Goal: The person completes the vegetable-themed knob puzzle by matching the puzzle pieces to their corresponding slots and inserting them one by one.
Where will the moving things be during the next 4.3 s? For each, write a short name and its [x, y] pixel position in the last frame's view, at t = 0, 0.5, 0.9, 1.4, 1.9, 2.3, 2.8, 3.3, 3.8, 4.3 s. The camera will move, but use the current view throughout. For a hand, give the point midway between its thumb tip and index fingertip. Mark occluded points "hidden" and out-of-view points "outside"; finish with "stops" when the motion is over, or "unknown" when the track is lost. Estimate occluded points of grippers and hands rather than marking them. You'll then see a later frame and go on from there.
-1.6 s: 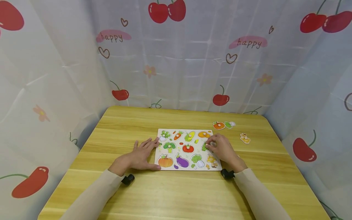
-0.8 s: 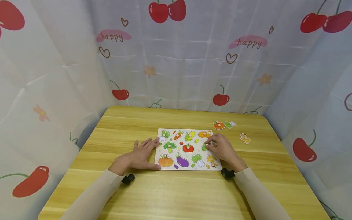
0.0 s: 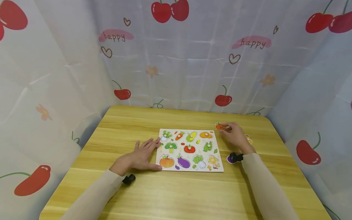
orange pumpkin puzzle piece: [221, 126] [220, 130] [221, 132] [221, 132] [221, 131] [216, 133] [203, 141] [188, 149] [174, 159] [168, 161]
right hand: [221, 129] [220, 129] [221, 131] [223, 132] [222, 131] [217, 134] [204, 143] [189, 151] [175, 160] [168, 162]

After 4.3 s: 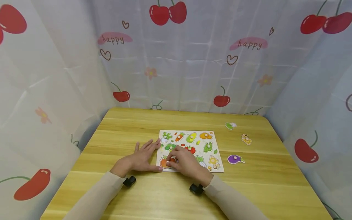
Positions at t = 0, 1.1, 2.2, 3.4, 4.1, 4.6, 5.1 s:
right hand: [168, 163] [167, 164] [185, 155] [236, 158] [234, 156] stops

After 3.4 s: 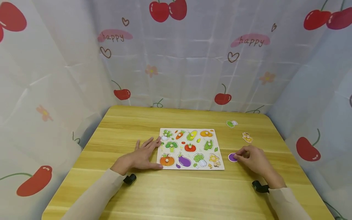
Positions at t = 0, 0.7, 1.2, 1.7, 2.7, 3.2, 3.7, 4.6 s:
purple eggplant puzzle piece: [235, 157] [234, 155] [234, 154] [233, 152] [220, 151] [205, 153] [190, 158] [184, 160]
right hand: [237, 157] [234, 154] [234, 153] [233, 152] [220, 150] [205, 154] [190, 159] [184, 161]

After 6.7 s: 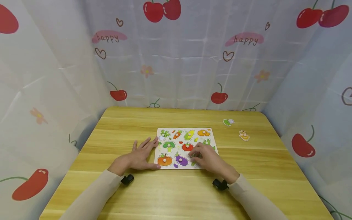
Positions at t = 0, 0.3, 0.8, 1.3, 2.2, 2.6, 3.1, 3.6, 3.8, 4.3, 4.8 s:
green and white cabbage puzzle piece: [229, 122] [229, 122] [229, 122] [228, 123] [223, 131] [221, 134] [221, 134] [218, 134] [216, 135] [211, 140] [205, 148]
right hand: [192, 158] [202, 148] [219, 130] [226, 123] [224, 130] [223, 133] [224, 134] [221, 135] [218, 136] [213, 142] [207, 149]

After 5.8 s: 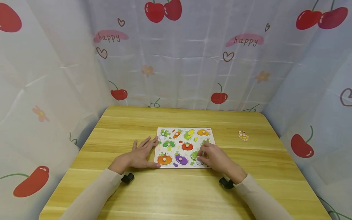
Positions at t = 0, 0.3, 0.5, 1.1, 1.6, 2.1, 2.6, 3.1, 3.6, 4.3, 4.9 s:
yellow mushroom puzzle piece: [244, 135] [244, 135] [244, 135] [244, 135] [244, 135] [244, 135] [244, 135] [242, 136] [238, 138] [232, 142] [230, 142]
right hand: [199, 158] [199, 159] [198, 159] [198, 159] [203, 157] [222, 142] [237, 136] [240, 138] [239, 139] [232, 141] [232, 143]

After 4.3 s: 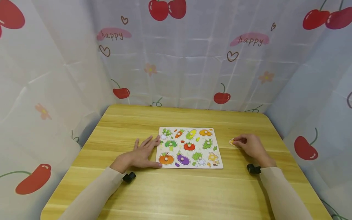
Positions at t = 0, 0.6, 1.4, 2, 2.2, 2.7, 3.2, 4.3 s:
yellow mushroom puzzle piece: [235, 142] [233, 143] [228, 145] [222, 150] [220, 152] [215, 158] stops
right hand: [235, 141] [234, 143] [230, 145] [223, 150] [221, 152] [216, 157] [214, 159] [215, 160]

